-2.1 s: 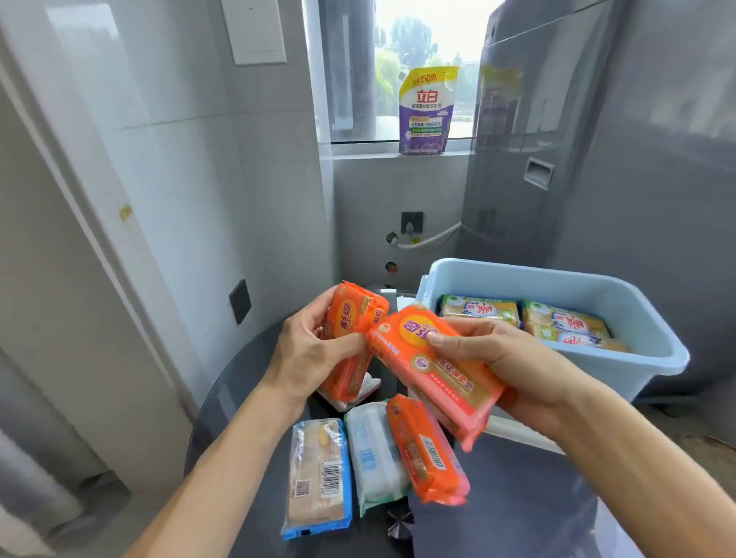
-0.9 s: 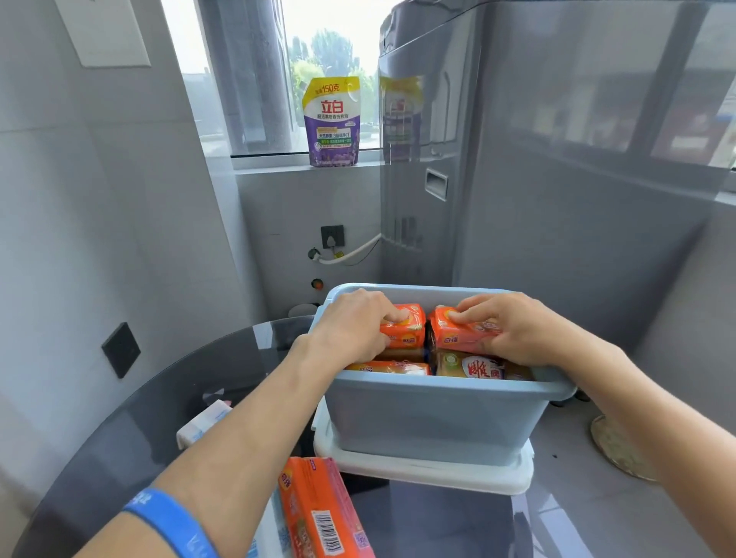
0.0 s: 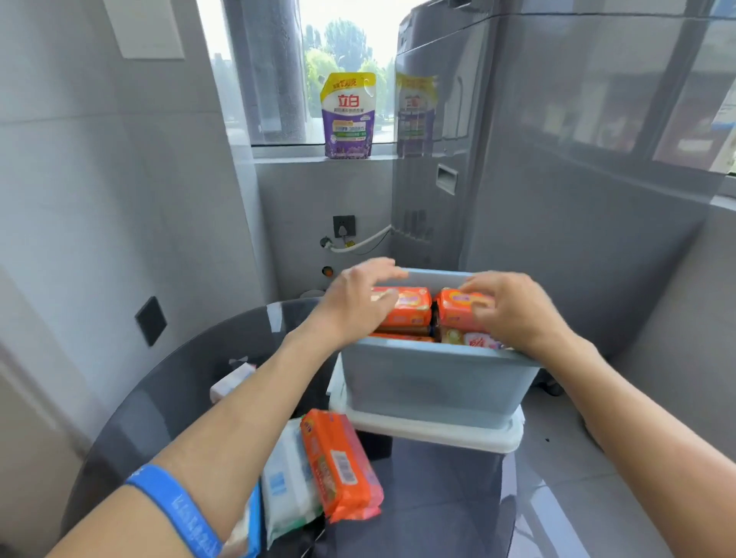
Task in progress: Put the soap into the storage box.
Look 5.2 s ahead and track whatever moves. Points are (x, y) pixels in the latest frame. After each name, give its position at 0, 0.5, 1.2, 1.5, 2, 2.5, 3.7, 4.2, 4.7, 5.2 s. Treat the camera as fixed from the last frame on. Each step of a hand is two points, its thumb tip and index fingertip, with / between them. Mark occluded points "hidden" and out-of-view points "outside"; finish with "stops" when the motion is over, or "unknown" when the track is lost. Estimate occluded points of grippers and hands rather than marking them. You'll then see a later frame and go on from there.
orange wrapped soap bar: (342, 465) (342, 465) (352, 462) (370, 449) (360, 434) (478, 320) (467, 342) (487, 343) stops
blue-edged wrapped soap bar: (244, 529) (244, 529) (206, 484) (206, 508) (175, 387) (394, 303) (405, 339) stops
white and green wrapped soap bar: (289, 480) (289, 480) (289, 480) (289, 480) (289, 480) (289, 480) (289, 480) (289, 480) (289, 480) (302, 445)
white and pink rose soap bar: (233, 383) (233, 383) (233, 383) (233, 383) (233, 383) (233, 383) (233, 383) (233, 383) (263, 400) (258, 405)
left hand: (382, 301)/(395, 277) (239, 440)/(222, 441) (247, 482)/(300, 424) (239, 492)/(278, 403) (170, 371)/(209, 358) (390, 296)/(402, 279) (388, 321)/(408, 320) (308, 360)/(327, 324) (250, 418)/(265, 380) (279, 409)/(251, 407)
right hand: (479, 304)/(457, 291) (257, 484)/(242, 457) (322, 473)/(353, 423) (343, 457)/(365, 408) (350, 451)/(355, 391) (489, 341)/(480, 306) (452, 321)/(444, 293) (392, 341)/(382, 322) (239, 522)/(265, 437) (294, 468)/(320, 425)

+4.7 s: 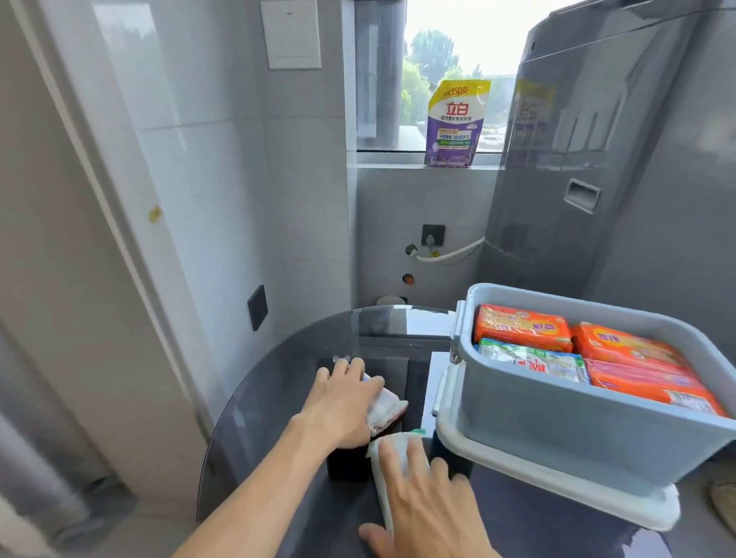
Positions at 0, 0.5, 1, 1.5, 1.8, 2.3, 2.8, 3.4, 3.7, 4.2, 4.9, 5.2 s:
white and green wrapped soap bar: (394, 469) (423, 459) (604, 386) (663, 334) (653, 339) (649, 328) (666, 338) (667, 337) (686, 341) (519, 337) stops
white and pink rose soap bar: (377, 403) (378, 410) (428, 355) (559, 325) (577, 329) (583, 315) (618, 331) (640, 365) (656, 364) (418, 379) stops
light blue storage box: (587, 403) (587, 403) (587, 403) (587, 403) (587, 403) (587, 403) (587, 403) (587, 403) (587, 403) (594, 406) (563, 394) (459, 397)
left hand: (363, 418)/(376, 382) (399, 416)/(364, 407) (427, 330)/(434, 323) (540, 299)/(513, 306) (559, 318)/(532, 302) (523, 324)/(550, 288) (577, 349)/(578, 310) (574, 368)/(585, 343) (570, 357)/(588, 339) (482, 325)/(472, 308) (436, 328)/(443, 319) (353, 343)/(359, 332)
right hand: (362, 525)/(384, 442) (420, 483)/(440, 442) (617, 396)/(532, 368) (657, 334)/(653, 328) (614, 336)/(637, 322) (648, 349)/(600, 300) (625, 354)/(601, 315) (616, 354)/(597, 305) (653, 363)/(601, 310) (712, 352)/(713, 330) (684, 390)/(672, 359) (572, 379)/(566, 354)

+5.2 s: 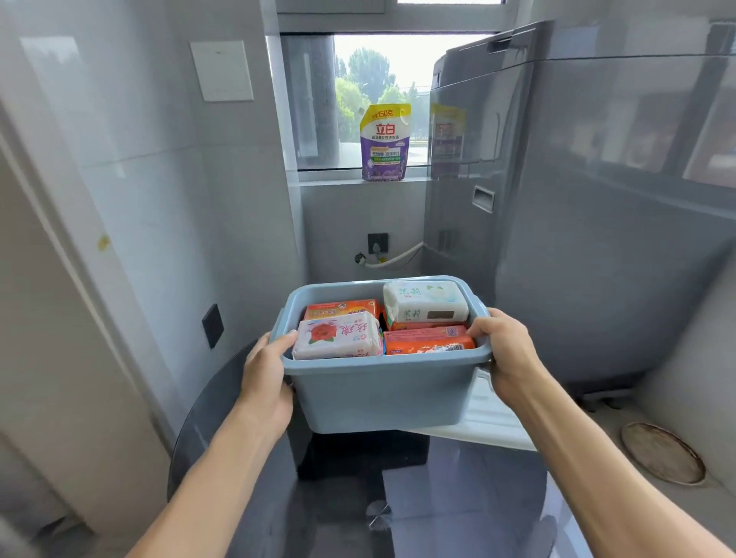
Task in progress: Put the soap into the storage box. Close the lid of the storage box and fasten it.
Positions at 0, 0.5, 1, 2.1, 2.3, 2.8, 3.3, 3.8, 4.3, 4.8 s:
light blue storage box: (384, 365) (374, 372) (359, 374) (382, 388) stops
white box lid with handle: (477, 416) (477, 416) (488, 398) (511, 273) (419, 288) (377, 325) (378, 325) (376, 323) (377, 328) (377, 321)
left hand: (296, 335)/(301, 326) (322, 306)/(306, 285) (466, 358)/(453, 361) (421, 332)/(420, 342) (305, 301)/(298, 289) (298, 329)/(287, 309) (289, 327)/(285, 333) (347, 318)/(341, 296) (350, 325)/(342, 302) (408, 302)/(380, 300)
right hand: (470, 340)/(464, 322) (461, 323)/(454, 321) (540, 405)/(556, 426) (579, 315)/(568, 310) (503, 310)/(493, 308) (461, 321)/(459, 330) (457, 308)/(454, 293) (446, 299)/(440, 283) (448, 302)/(441, 285) (453, 305)/(444, 289)

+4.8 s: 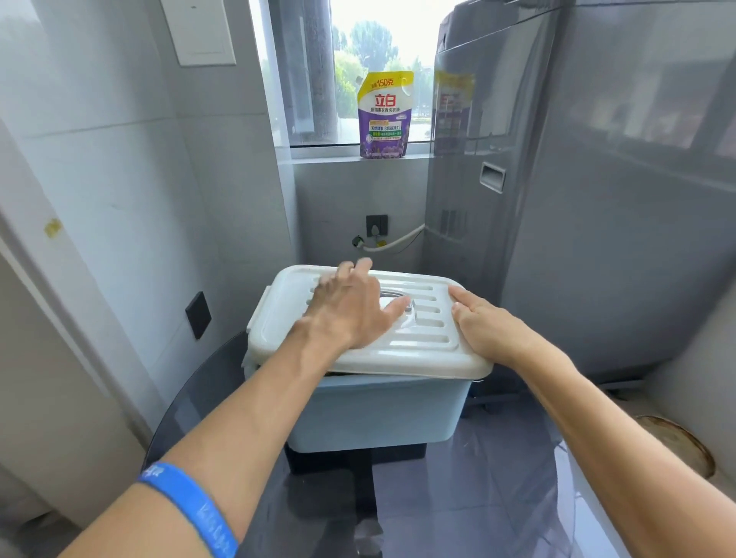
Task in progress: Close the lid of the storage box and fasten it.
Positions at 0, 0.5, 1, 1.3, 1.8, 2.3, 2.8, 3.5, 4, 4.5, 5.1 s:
left hand: (406, 297)/(374, 294) (408, 316)/(393, 287) (416, 322)/(397, 288) (417, 321)/(397, 288) (419, 322)/(399, 289) (418, 324)/(401, 290) (418, 325)/(402, 290) (392, 315)/(393, 306) (258, 335)/(268, 361) (257, 331)/(263, 348) (261, 328)/(249, 360)
right hand: (456, 300)/(447, 281) (449, 300)/(443, 277) (447, 305)/(471, 324) (452, 303)/(481, 318) (462, 295)/(485, 314) (459, 320)/(486, 348) (454, 318)/(486, 325) (403, 287)/(400, 282) (261, 315)/(279, 312) (264, 318)/(281, 311) (274, 316)/(280, 327)

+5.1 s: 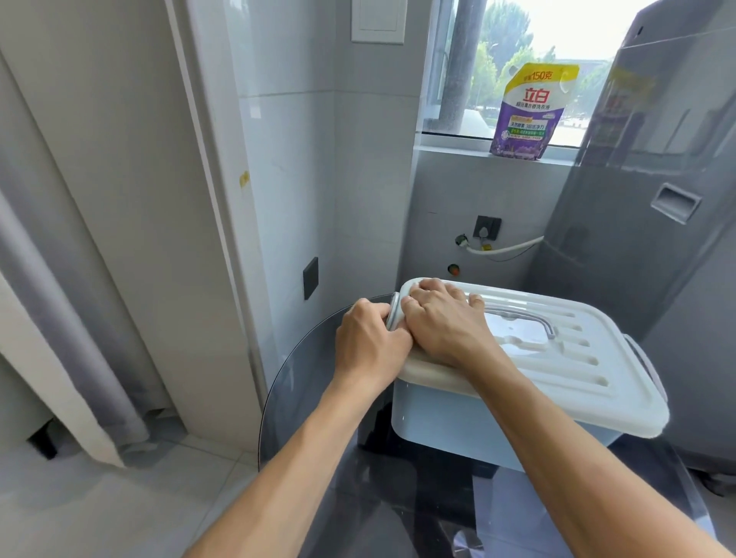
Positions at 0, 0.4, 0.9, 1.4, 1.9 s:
light blue storage box: (477, 426) (477, 426) (494, 421) (477, 372) (476, 343)
white box lid with handle: (521, 345) (520, 342) (521, 346) (501, 307) (496, 282)
left hand: (405, 311)/(389, 339) (406, 336)/(406, 344) (437, 361)/(430, 346) (427, 312)/(424, 308) (436, 289)/(429, 291)
right hand: (415, 302)/(412, 313) (568, 324)/(561, 291) (651, 403)/(624, 371) (604, 344)/(579, 330) (588, 312)/(569, 302)

